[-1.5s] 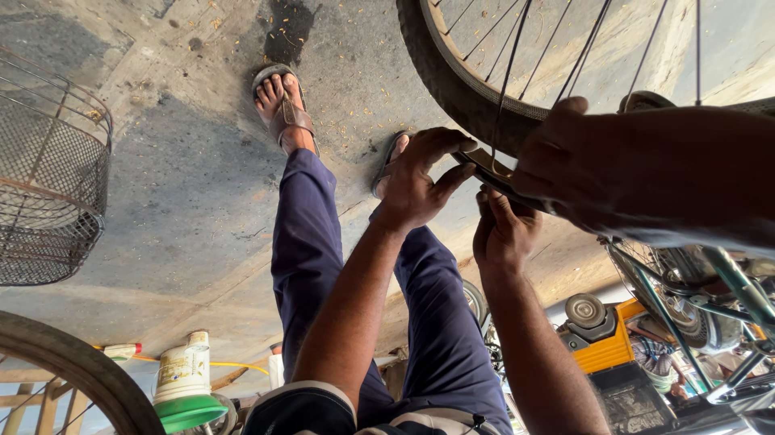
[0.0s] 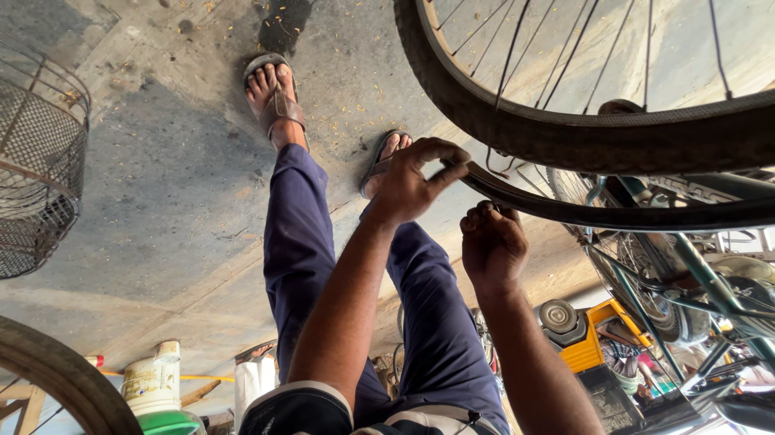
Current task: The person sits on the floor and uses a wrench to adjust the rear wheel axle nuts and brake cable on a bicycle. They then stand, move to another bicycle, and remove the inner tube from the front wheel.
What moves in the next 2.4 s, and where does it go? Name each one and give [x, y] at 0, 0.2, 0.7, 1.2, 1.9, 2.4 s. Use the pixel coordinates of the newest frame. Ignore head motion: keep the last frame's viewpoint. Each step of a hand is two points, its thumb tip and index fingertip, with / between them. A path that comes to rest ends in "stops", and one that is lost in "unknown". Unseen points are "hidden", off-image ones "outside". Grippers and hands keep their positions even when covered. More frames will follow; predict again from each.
black bicycle mudguard: [605, 217] [587, 192] stops
small metal bolt: hidden hidden [436, 164] [420, 151] [326, 148] hidden
left hand: [464, 169]/[464, 157] [443, 153]/[447, 143] [424, 167]/[421, 148] [413, 158]/[427, 143] [339, 134]/[332, 130] [312, 94]/[280, 75]
right hand: [496, 214]/[496, 200] [491, 214]/[487, 206] [455, 214]/[449, 209] [439, 209]/[437, 200] [376, 115]/[368, 110] [367, 120]/[360, 97]

